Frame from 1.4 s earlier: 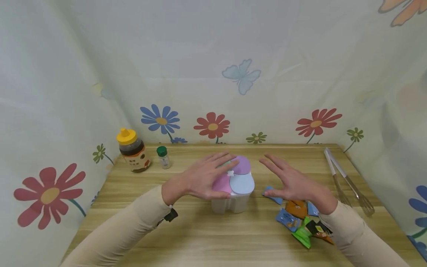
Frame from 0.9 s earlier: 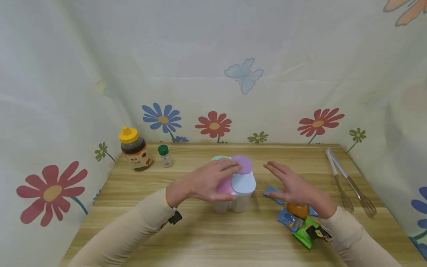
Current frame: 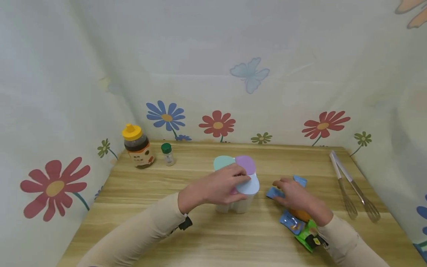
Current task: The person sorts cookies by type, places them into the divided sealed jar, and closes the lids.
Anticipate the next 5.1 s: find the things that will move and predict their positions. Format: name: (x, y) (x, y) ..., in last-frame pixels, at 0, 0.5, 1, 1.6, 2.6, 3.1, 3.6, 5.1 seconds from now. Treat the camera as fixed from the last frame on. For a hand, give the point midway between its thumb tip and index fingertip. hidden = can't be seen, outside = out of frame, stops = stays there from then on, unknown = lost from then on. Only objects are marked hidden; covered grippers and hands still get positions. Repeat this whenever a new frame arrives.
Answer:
light blue flip lid of the divided jar: (248, 185) (249, 185) (249, 185) (250, 185) (251, 181) (250, 176) (248, 172) (244, 168)
left hand: (243, 188) (243, 189) (243, 190) (244, 191) (243, 186) (242, 182) (238, 180) (237, 174)

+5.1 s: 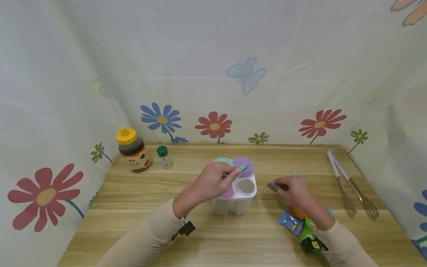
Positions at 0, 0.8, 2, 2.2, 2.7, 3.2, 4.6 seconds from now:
blue cookie packet: (274, 187) (272, 184) (270, 182) (268, 182) (265, 182) (260, 181) (246, 184)
right hand: (269, 185) (269, 182) (267, 177) (266, 177) (264, 179) (260, 178) (247, 182)

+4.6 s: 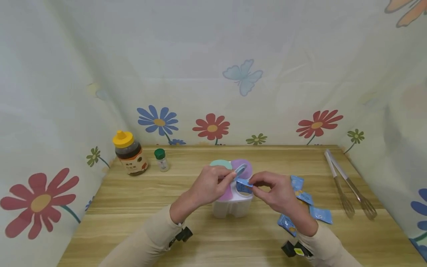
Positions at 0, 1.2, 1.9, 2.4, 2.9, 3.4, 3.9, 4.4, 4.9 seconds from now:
right hand: (245, 184) (242, 190) (242, 196) (242, 190) (252, 189) (260, 193) (267, 202) (272, 208) (275, 217)

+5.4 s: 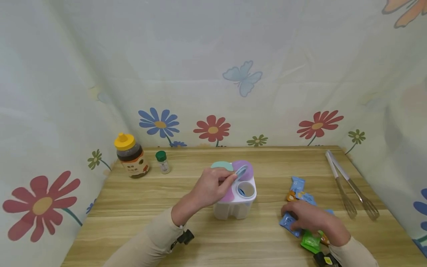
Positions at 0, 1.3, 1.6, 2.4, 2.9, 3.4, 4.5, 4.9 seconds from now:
blue cookie packet: (291, 224) (282, 216) (280, 213) (274, 201) (272, 197) (269, 194) (250, 186) (248, 186)
right hand: (279, 221) (274, 210) (274, 207) (270, 199) (269, 194) (268, 190) (255, 184) (252, 183)

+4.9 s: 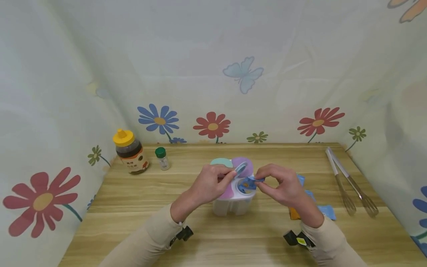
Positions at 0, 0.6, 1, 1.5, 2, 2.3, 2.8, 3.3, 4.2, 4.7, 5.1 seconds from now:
right hand: (251, 181) (247, 184) (245, 186) (243, 188) (242, 189) (245, 187) (247, 184) (252, 177) (264, 169) (273, 167) (281, 168)

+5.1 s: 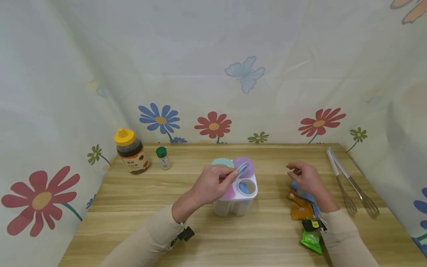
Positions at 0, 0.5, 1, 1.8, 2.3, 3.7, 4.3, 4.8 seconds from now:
blue cookie packet: (296, 184) (296, 184) (296, 184) (294, 184) (294, 183) (291, 180) (286, 175) (280, 174)
right hand: (282, 168) (288, 172) (290, 176) (290, 178) (290, 178) (288, 174) (285, 171) (280, 170)

